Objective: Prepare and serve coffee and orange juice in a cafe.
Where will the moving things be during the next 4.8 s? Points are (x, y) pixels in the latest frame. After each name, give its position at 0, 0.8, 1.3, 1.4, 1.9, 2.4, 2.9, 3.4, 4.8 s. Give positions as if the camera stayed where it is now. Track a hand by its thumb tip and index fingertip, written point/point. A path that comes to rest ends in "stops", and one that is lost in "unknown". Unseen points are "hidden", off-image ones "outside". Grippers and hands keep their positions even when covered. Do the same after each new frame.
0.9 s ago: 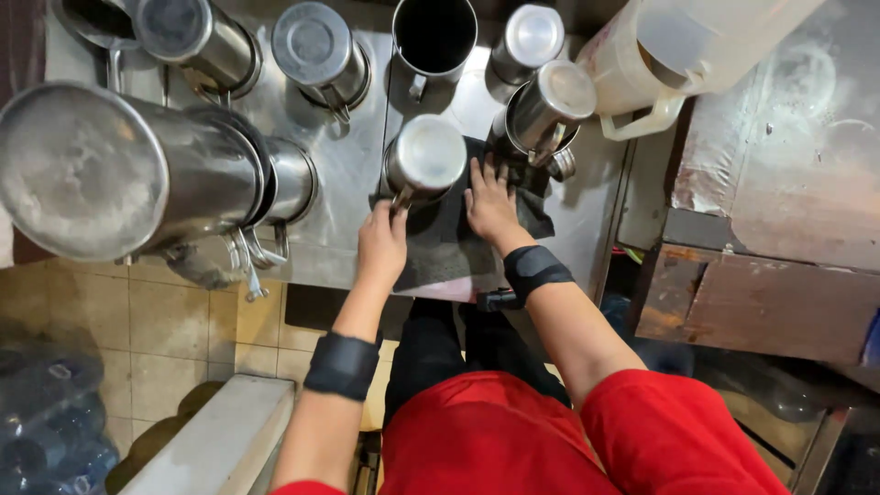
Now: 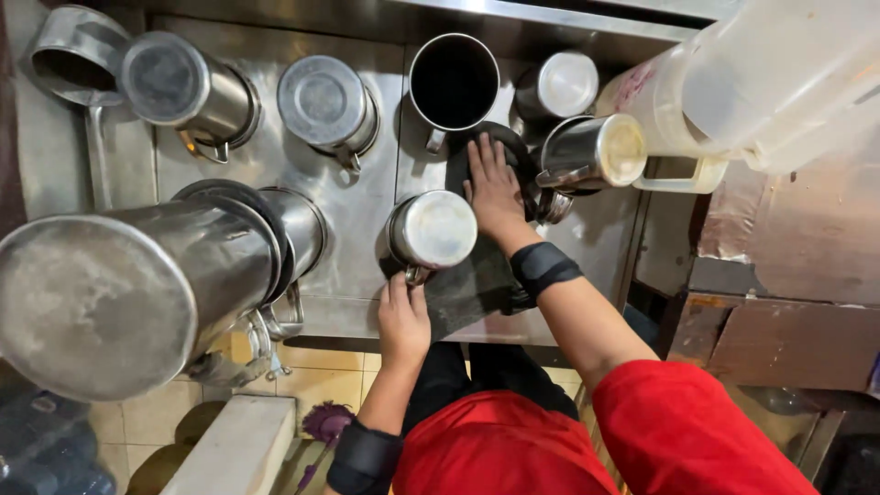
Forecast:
dark grey cloth: (492, 172) (495, 136) (499, 148) (497, 137) (495, 179) (492, 167) (489, 152) (493, 172) (564, 288)
right hand: (466, 181)/(475, 138) (483, 132)/(503, 91) (482, 138)/(508, 98) (482, 125)/(509, 88) (456, 189)/(462, 147) (465, 175)/(474, 133) (461, 168)/(461, 129) (470, 181)/(481, 139) (553, 318)/(561, 276)

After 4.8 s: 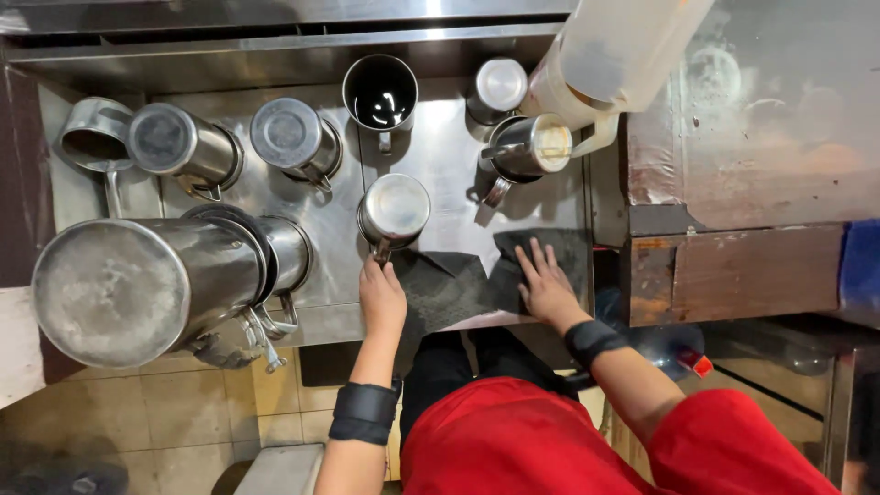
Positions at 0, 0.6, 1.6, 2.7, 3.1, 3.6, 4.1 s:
open steel mug of dark liquid: (381, 98) (381, 98) (381, 98) (387, 102) (400, 108) stops
left hand: (387, 264)/(373, 254) (461, 338)/(463, 310) (438, 363)/(438, 343) (386, 446)/(387, 443) (388, 446)/(387, 440) (386, 457)/(384, 452) (391, 459)/(388, 452)
right hand: (520, 290)/(518, 248) (534, 309)/(514, 262) (488, 253)/(486, 242) (411, 135)/(410, 141) (436, 165)/(432, 160) (452, 313)/(434, 296) (526, 306)/(511, 280)

